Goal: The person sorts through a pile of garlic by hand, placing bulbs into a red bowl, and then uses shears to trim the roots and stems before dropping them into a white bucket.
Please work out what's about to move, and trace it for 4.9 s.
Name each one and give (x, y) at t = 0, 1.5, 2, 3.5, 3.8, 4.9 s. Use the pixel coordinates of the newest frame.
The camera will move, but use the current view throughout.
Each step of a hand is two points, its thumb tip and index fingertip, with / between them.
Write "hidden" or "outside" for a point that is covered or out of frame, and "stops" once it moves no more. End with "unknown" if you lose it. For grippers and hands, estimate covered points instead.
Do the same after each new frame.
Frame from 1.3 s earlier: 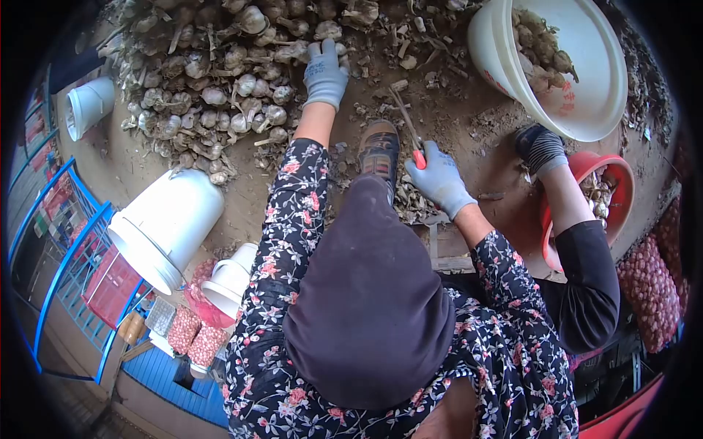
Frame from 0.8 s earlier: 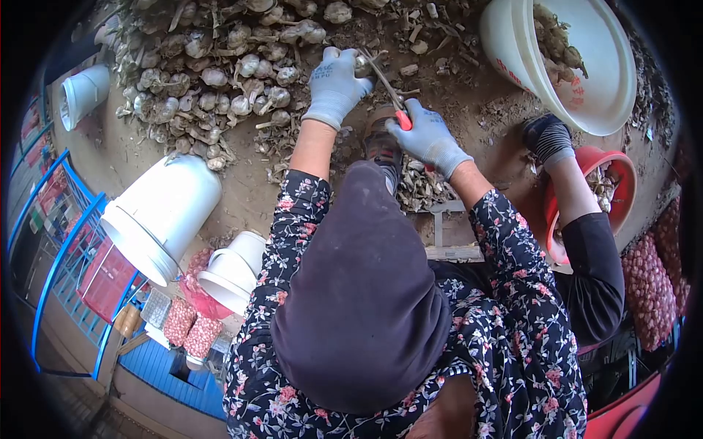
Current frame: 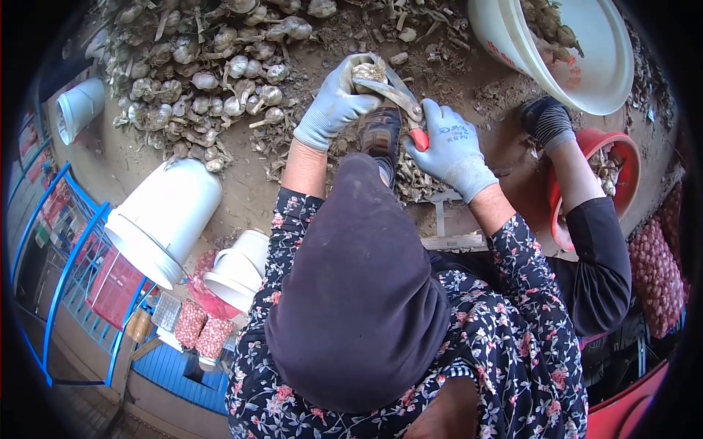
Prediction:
red-handled shears: (413, 114) (405, 101) (404, 114) (409, 88) (395, 98) (391, 121)
garlic bulb: (367, 77) (342, 74) (348, 79) (333, 51) (335, 61) (337, 77)
left hand: (379, 99)/(376, 58) (348, 95)/(340, 54) (360, 96)/(351, 65) (353, 66)/(330, 34) (352, 86)/(336, 47) (339, 83)/(341, 63)
right hand: (411, 136)/(429, 110) (418, 127)/(424, 101) (409, 138)/(422, 123) (405, 113)/(423, 94) (398, 128)/(412, 101) (381, 148)/(381, 149)

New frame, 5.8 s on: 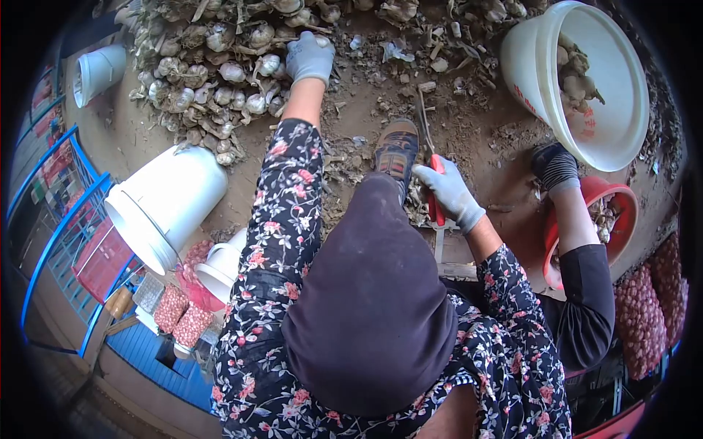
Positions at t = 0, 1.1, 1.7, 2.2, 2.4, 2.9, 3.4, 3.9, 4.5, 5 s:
red-handled shears: (429, 148) (409, 127) (427, 143) (416, 154) (406, 146) (413, 144) (399, 128) (423, 151) (432, 133) (452, 142)
garlic bulb: (320, 43) (358, 89) (374, 113) (354, 101) (363, 110) hidden hidden hidden hidden hidden
garlic bulb: (306, 82) (306, 82) (306, 82) (306, 82) (306, 82) (325, 90) (349, 100) (361, 97) (391, 98) hidden
left hand: (328, 47)/(309, 41) (374, 104)/(354, 76) (384, 131)/(383, 105) (365, 115)/(360, 83) (369, 125)/(366, 94) (316, 80)/(294, 78) (356, 114)/(343, 83) (365, 111)/(352, 83) (399, 107)/(402, 99) (368, 77)/(351, 59)
right hand: (415, 168)/(422, 175) (403, 154)/(422, 131) (434, 161)/(443, 145) (404, 182)/(411, 176) (397, 171)/(402, 177) (400, 169)/(408, 168) (396, 150)/(406, 134) (414, 169)/(427, 168) (430, 151)/(443, 145) (434, 162)/(442, 166)

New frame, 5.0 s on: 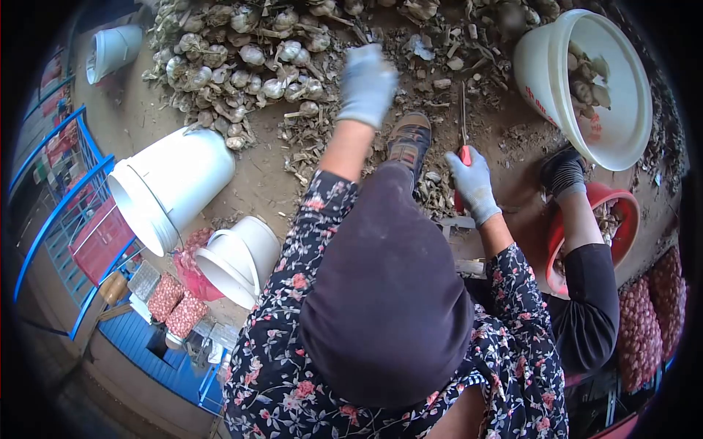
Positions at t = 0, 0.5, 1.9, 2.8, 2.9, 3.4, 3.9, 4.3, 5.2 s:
red-handled shears: (465, 137) (421, 132) (425, 142) (427, 139) (422, 137) (407, 130) (436, 147) (432, 152) (458, 134)
garlic bulb: (312, 89) (338, 77) (364, 81) hidden hidden hidden (370, 106) (387, 116) hidden
garlic bulb: (309, 109) (309, 109) (309, 109) (336, 103) (340, 102) (362, 98) (363, 77) (390, 86) hidden
left hand: (387, 67)/(373, 50) (349, 87)/(339, 65) (359, 95)/(364, 69) (321, 111)/(305, 110) (319, 113)/(300, 110) (366, 123)/(361, 87) (373, 83)/(372, 66) (381, 94)/(391, 69) (365, 9)/(349, 8)
right hand: (446, 155)/(453, 160) (415, 153)/(430, 138) (411, 165)/(412, 161) (414, 164)/(421, 166) (410, 162)/(421, 160) (407, 160)/(422, 132) (421, 171)/(433, 170) (419, 177)/(419, 173) (443, 149)/(443, 160)

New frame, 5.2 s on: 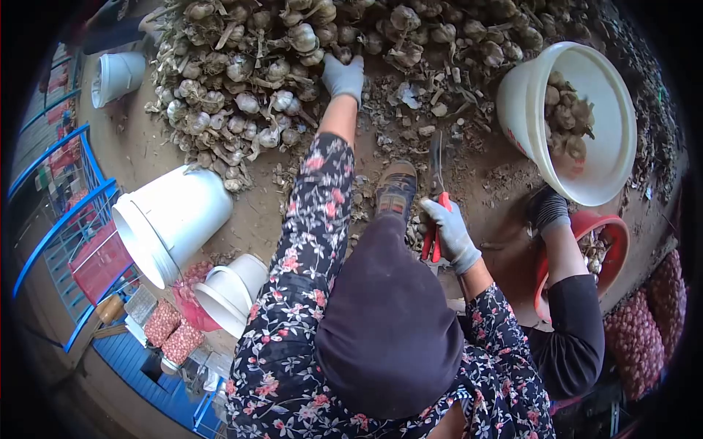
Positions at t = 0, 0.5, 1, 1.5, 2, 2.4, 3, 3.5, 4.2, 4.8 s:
red-handled shears: (438, 184) (419, 143) (429, 168) (434, 161) (452, 169) (448, 174) (461, 174) (442, 155) (446, 164) (425, 176)
garlic bulb: (343, 55) (376, 94) (383, 104) (401, 104) (439, 105) (425, 117) hidden hidden hidden hidden
garlic bulb: hidden hidden hidden hidden hidden hidden hidden (390, 86) (372, 97) (376, 102)
left hand: (353, 57)/(337, 55) (388, 106)/(371, 86) (385, 117)/(383, 90) (407, 119)/(406, 101) (442, 116)/(442, 103) (427, 133)/(425, 102) (413, 61)/(402, 39) (403, 102)/(395, 72) (384, 105)/(387, 90) (361, 115)/(377, 96)
right hand: (424, 200)/(424, 209) (408, 164)/(426, 152) (412, 187)/(430, 175) (420, 181)/(437, 172) (435, 184)/(451, 177) (439, 190)/(454, 184) (446, 187)/(456, 190) (435, 174)/(447, 160) (429, 182)/(441, 181) (411, 206)/(415, 199)

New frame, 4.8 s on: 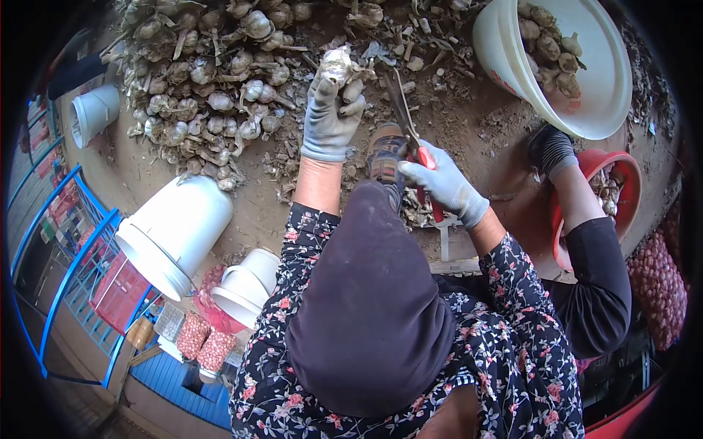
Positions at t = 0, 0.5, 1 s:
red-handled shears: (410, 133) (429, 117) (437, 128)
garlic bulb: (337, 66) (379, 70) hidden
left hand: (323, 83)/(338, 61) (383, 80)/(386, 61) (375, 26)/(375, 7)
right hand: (400, 166)/(405, 159) (415, 139)/(419, 148) (423, 144)/(426, 153)

